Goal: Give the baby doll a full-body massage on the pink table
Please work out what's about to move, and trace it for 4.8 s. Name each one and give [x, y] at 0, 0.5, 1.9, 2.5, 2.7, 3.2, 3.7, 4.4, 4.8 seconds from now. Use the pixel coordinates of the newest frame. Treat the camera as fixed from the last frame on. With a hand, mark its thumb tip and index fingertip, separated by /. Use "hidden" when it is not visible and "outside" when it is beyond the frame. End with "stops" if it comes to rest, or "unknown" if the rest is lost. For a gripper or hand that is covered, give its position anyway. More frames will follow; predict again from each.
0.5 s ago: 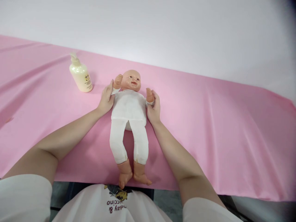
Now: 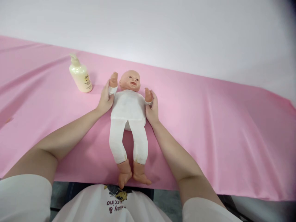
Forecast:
left hand: [115, 94]/[110, 80] [112, 91]/[107, 77] [117, 97]/[123, 90] [111, 92]/[107, 78] [116, 94]/[117, 84] [117, 95]/[119, 86] [114, 92]/[112, 79] [111, 91]/[108, 79] [120, 98]/[121, 88]
right hand: [146, 103]/[150, 91] [149, 101]/[159, 89] [145, 107]/[140, 98] [151, 100]/[160, 89] [146, 103]/[147, 93] [145, 103]/[146, 93] [148, 101]/[154, 90] [151, 99]/[159, 88] [144, 102]/[142, 94]

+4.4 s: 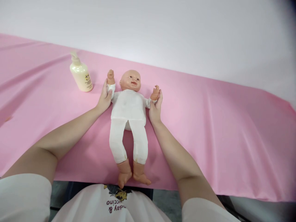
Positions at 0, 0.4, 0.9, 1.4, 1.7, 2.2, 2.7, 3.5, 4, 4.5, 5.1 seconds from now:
left hand: [112, 91]/[109, 78] [121, 97]/[122, 88] [113, 90]/[113, 83] [120, 97]/[119, 86] [118, 94]/[118, 84] [116, 92]/[117, 83] [117, 93]/[116, 84] [116, 95]/[119, 87] [115, 92]/[108, 81] [115, 95]/[120, 88] [115, 92]/[112, 83]
right hand: [151, 99]/[160, 88] [145, 102]/[143, 93] [150, 100]/[157, 89] [144, 102]/[144, 93] [146, 101]/[149, 91] [147, 101]/[149, 90] [147, 101]/[151, 90] [148, 101]/[150, 91] [149, 101]/[158, 92] [149, 104]/[147, 96] [149, 102]/[154, 93]

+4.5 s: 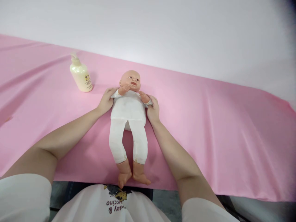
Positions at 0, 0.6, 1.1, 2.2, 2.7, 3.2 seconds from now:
left hand: [114, 95]/[120, 89] [114, 92]/[111, 83] [117, 96]/[118, 87] stops
right hand: [148, 105]/[146, 96] [148, 102]/[154, 93] [147, 104]/[147, 95] [147, 101]/[149, 92] [148, 100]/[150, 91] [144, 103]/[145, 94]

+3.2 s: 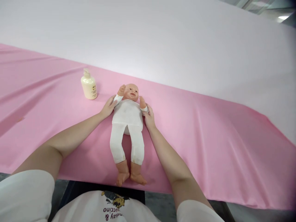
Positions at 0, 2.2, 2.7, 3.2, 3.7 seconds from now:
right hand: [142, 111]/[143, 103] [143, 113]/[143, 105] [146, 110]/[149, 107] [143, 112]/[143, 105] [147, 110]/[149, 107]

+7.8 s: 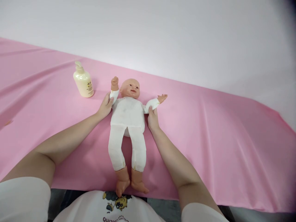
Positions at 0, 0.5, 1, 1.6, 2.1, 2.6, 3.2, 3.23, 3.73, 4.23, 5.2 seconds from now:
left hand: [113, 97]/[115, 92] [115, 102]/[120, 96] [112, 96]/[113, 93] [117, 102]/[119, 95] [115, 99]/[114, 93] [116, 102]/[117, 94] [115, 100]/[106, 91] [115, 100]/[106, 91] [116, 101]/[110, 94] [114, 102]/[114, 94] [114, 104]/[113, 94]

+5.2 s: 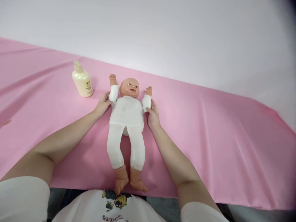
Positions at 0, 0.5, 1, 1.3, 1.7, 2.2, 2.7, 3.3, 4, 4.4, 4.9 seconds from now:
left hand: [113, 103]/[112, 93] [112, 103]/[112, 100] [113, 104]/[113, 99] [114, 101]/[112, 92] [114, 100]/[112, 92] [112, 98]/[115, 97] [113, 99]/[114, 96] [113, 104]/[111, 91] [112, 105]/[114, 98] [115, 101]/[112, 93] [113, 100]/[113, 95]
right hand: [146, 108]/[151, 100] [147, 108]/[149, 111] unknown

